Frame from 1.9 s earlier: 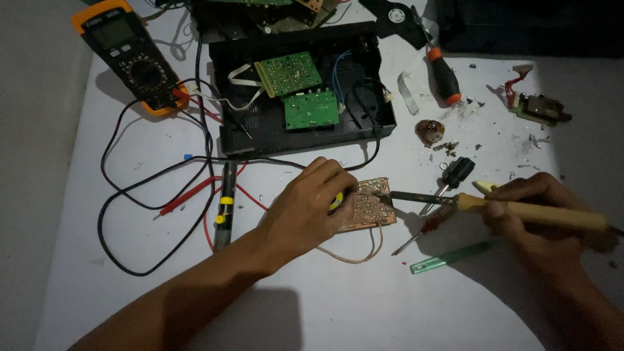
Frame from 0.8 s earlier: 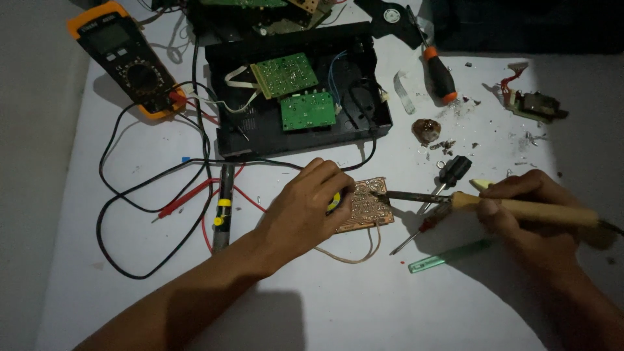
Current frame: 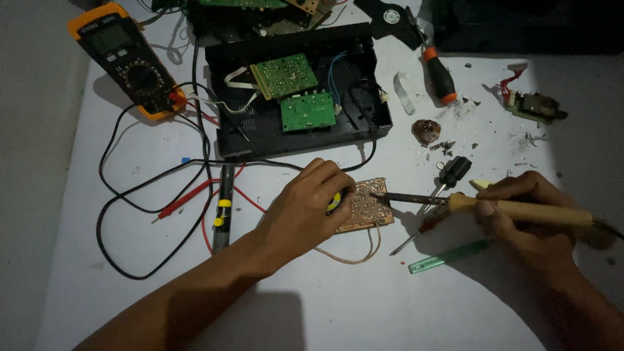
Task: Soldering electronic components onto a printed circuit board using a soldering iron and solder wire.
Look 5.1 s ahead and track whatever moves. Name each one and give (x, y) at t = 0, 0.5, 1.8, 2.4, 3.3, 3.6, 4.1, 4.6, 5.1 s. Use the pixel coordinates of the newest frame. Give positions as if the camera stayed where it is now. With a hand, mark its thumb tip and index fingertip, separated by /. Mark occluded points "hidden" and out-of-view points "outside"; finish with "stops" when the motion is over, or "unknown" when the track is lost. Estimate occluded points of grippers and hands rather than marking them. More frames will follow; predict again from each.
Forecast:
left hand: (351, 193)/(352, 191) (351, 192)/(348, 190) (349, 194)/(346, 192) (350, 195)/(347, 192) (349, 194)/(347, 191) (349, 192)/(346, 189) (349, 190)/(346, 188) (347, 188)/(343, 186) (345, 184)/(341, 184)

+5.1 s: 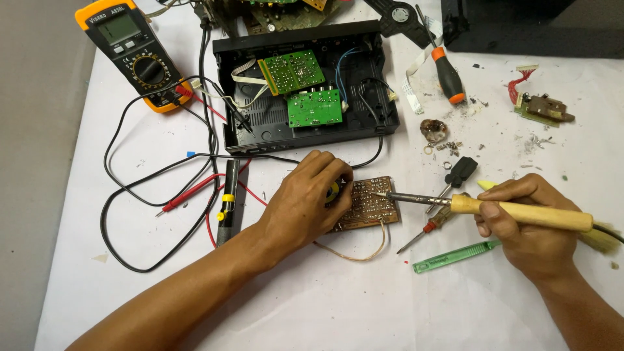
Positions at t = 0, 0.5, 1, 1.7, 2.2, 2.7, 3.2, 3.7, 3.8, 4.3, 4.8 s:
wooden-handled soldering iron: (487, 208) (487, 207) (498, 201) (515, 194) (511, 193) (513, 193) (513, 194) (511, 193) (511, 193) (511, 194) (536, 178)
blue and yellow solder wire spool: (331, 192) (332, 192) (330, 189) (284, 168) (284, 174) (290, 176) (292, 174) (293, 168) (294, 168) (298, 172) (309, 172)
left hand: (351, 181)/(347, 181) (352, 182)/(347, 181) (350, 178)/(348, 176) (300, 153)/(304, 147) (304, 162)/(307, 166) (301, 179)/(309, 174) (309, 170)/(310, 172) (318, 160)/(317, 163) (318, 160)/(317, 161) (298, 154)/(313, 154) (308, 181)/(324, 156)
right hand: (484, 200)/(489, 202) (486, 199)/(490, 203) (500, 192)/(504, 193) (528, 184)/(526, 186) (522, 184)/(521, 186) (523, 184)/(522, 185) (520, 183)/(519, 185) (519, 184)/(518, 185) (519, 183)/(516, 184) (520, 183)/(519, 186) (574, 203)/(543, 170)

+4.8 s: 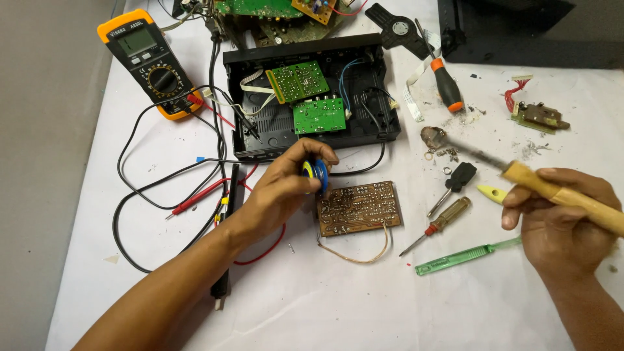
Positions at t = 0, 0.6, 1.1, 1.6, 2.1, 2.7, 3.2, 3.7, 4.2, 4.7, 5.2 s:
wooden-handled soldering iron: (534, 182) (498, 184) (503, 189) (506, 205) (493, 192) (514, 189) (509, 204) (496, 203) (506, 203) (444, 213) (443, 213)
blue and yellow solder wire spool: (315, 175) (371, 227) (374, 212) (375, 224) (375, 225) (372, 215) (379, 217) (379, 214) (377, 214) (383, 229) (382, 224)
left hand: (315, 185)/(330, 160) (385, 246)/(397, 219) (384, 235)/(396, 196) (374, 229)/(373, 210) (380, 230)/(369, 209) (369, 231)/(362, 188) (379, 226)/(391, 198) (376, 216)/(366, 199) (373, 214)/(360, 199) (383, 229)/(372, 212) (381, 223)/(369, 209)
right hand: (570, 206)/(541, 175) (436, 251)/(476, 229) (439, 243)/(470, 236) (436, 257)/(472, 253) (431, 247)/(475, 232) (444, 240)/(497, 231) (432, 257)/(484, 252) (430, 253)/(473, 248) (430, 256)/(477, 244) (403, 256)/(413, 250) (402, 252)/(416, 247)

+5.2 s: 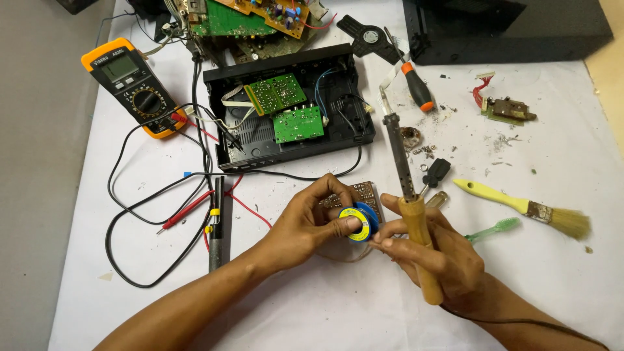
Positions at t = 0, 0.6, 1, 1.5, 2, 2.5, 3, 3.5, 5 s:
wooden-handled soldering iron: (412, 207) (437, 203) (458, 187) (431, 195) (404, 203) (459, 188) (468, 189) (450, 164) (430, 198)
blue and yellow solder wire spool: (359, 222) (361, 221) (354, 206) (348, 206) (352, 212) (349, 208) (350, 208) (364, 229) (352, 221)
left hand: (358, 221)/(347, 209) (358, 216)/(357, 207) (347, 201)/(347, 193) (348, 199)/(335, 199) (352, 209)/(337, 208) (348, 202)/(333, 201) (349, 208)/(357, 180) (365, 228)/(377, 211) (360, 222)/(356, 206)
right hand: (379, 247)/(387, 241) (390, 254)/(412, 248) (416, 240)/(431, 224) (380, 245)/(403, 233) (368, 234)/(377, 237) (403, 238)/(432, 237) (407, 241)/(441, 235) (406, 220)/(435, 198) (384, 249)/(402, 234)

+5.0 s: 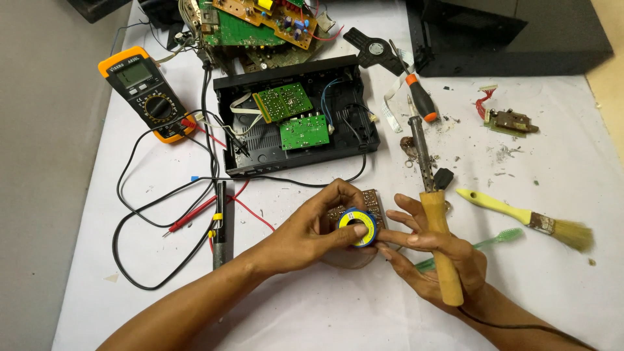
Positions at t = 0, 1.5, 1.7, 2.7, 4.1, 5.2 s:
wooden-handled soldering iron: (434, 207) (523, 208) (530, 171) (489, 199) (478, 211) (471, 212)
blue and yellow solder wire spool: (357, 228) (301, 209) (301, 207) (311, 217) (320, 230) (321, 229)
left hand: (365, 229)/(361, 213) (326, 204)/(322, 209) (326, 202)/(322, 207) (333, 212)/(332, 208) (338, 221)/(334, 220) (341, 221)/(336, 220)
right hand: (388, 257)/(406, 242) (549, 205)/(515, 230) (566, 181)/(559, 167) (512, 188)/(500, 194) (492, 201)/(491, 203) (482, 202)/(480, 203)

